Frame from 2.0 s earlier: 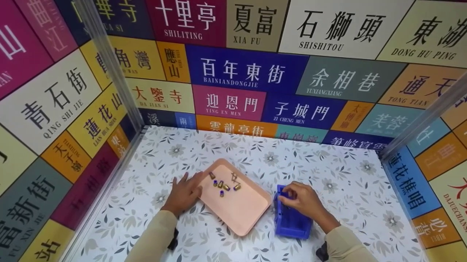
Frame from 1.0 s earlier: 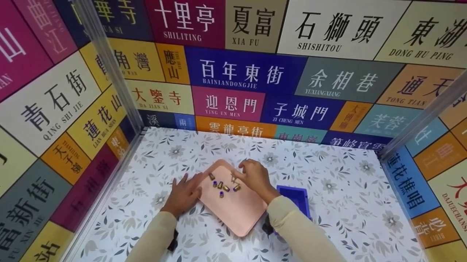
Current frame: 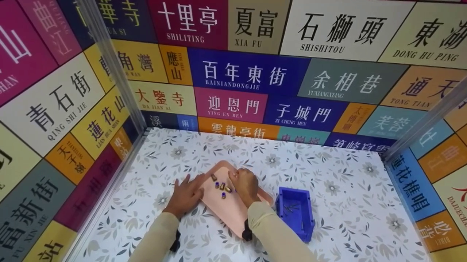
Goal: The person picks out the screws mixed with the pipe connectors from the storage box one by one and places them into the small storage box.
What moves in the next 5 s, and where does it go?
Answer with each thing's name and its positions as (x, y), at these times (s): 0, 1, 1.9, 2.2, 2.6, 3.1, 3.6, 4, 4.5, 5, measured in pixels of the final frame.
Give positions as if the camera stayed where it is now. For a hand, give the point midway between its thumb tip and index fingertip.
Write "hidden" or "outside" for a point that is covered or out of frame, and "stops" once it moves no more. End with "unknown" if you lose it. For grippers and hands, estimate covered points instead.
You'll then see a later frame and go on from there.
thin dark metal screw: hidden hidden hidden hidden hidden hidden hidden (229, 175) (237, 166) (253, 159)
right hand: (238, 170) (237, 171) (237, 177) (235, 177) (235, 178) (232, 179) (231, 176) (233, 172) (239, 163) (257, 158)

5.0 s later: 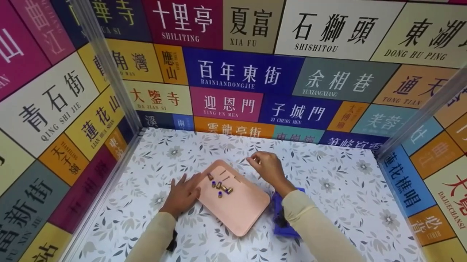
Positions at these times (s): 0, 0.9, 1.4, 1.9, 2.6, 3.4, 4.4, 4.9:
thin dark metal screw: (249, 158) (285, 177) (286, 187) (286, 189) (287, 189) hidden hidden hidden
right hand: (253, 156) (289, 176) (293, 187) (294, 188) (295, 189) (284, 183) (242, 169) (238, 170)

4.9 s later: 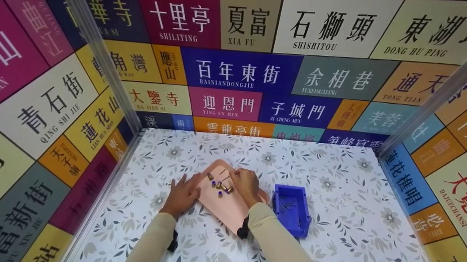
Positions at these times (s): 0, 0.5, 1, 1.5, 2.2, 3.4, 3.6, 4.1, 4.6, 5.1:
thin dark metal screw: hidden hidden hidden hidden (232, 188) (257, 165) (270, 167) (287, 184) (287, 195) (287, 195)
right hand: (238, 169) (237, 173) (239, 178) (238, 178) (237, 178) (261, 162) (273, 164) (291, 180) (295, 192) (295, 193)

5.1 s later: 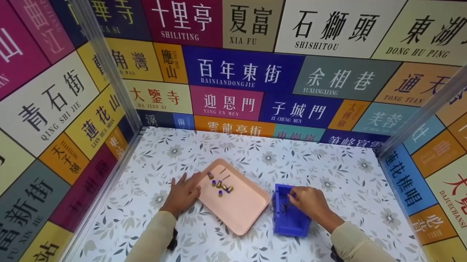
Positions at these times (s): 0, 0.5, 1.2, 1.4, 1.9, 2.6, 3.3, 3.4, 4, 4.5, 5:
right hand: (296, 193) (295, 192) (256, 176) (243, 172) (228, 169) (224, 168) (227, 172) (227, 172) (227, 174) (225, 173) (227, 169)

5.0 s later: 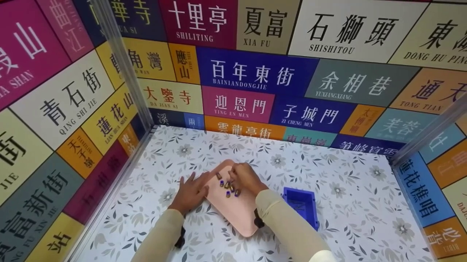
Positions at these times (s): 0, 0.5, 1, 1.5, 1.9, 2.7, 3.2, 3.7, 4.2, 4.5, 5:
thin dark metal screw: (232, 170) (249, 161) (283, 176) (299, 191) (298, 199) hidden hidden hidden hidden hidden hidden
right hand: (236, 170) (255, 159) (288, 176) (306, 190) (306, 195) (279, 184) (251, 167) (242, 164) (236, 168) stops

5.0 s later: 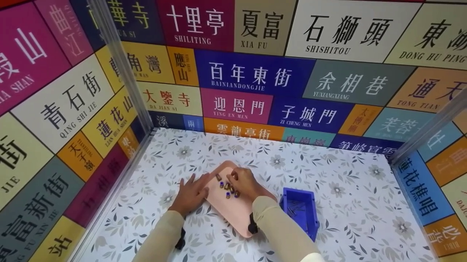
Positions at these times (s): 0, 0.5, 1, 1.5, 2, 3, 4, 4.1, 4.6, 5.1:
thin dark metal screw: hidden hidden hidden hidden hidden (233, 182) (244, 174) (250, 173) (285, 191) (294, 204)
right hand: (234, 173) (238, 173) (237, 176) (236, 178) (236, 179) (238, 180) (250, 172) (256, 171) (289, 188) (300, 203)

